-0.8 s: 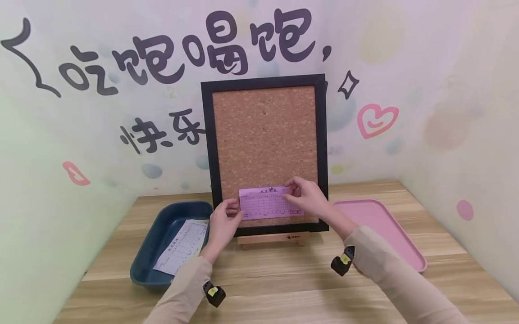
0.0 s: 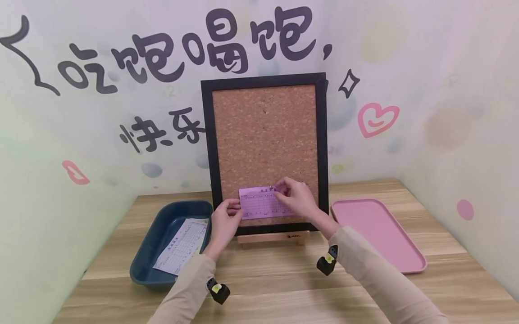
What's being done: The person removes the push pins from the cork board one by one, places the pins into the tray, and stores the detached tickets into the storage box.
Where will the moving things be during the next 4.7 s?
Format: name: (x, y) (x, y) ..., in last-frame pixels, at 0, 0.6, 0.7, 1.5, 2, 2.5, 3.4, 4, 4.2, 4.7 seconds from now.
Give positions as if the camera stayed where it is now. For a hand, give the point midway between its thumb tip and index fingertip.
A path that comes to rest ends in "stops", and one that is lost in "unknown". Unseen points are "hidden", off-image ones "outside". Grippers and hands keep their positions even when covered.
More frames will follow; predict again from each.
left hand: (241, 206) (242, 210) (243, 212) (244, 215) stops

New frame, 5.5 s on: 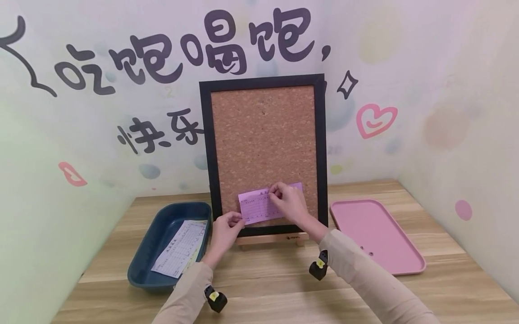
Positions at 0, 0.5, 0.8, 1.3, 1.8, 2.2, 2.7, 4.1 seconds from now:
purple paper ticket: (271, 203) (271, 204) (265, 201) (240, 196) (189, 207) (171, 210) (163, 223) (180, 243)
small metal push pin: (270, 191) (272, 193) (279, 193) (302, 200) (336, 205) (356, 214) (365, 225) hidden
left hand: (243, 219) (243, 219) (240, 220) (215, 222) (169, 236) (151, 241) (146, 251) (164, 255)
right hand: (270, 193) (272, 197) (278, 196) (301, 201) (336, 208) (355, 215) (365, 226) (366, 245)

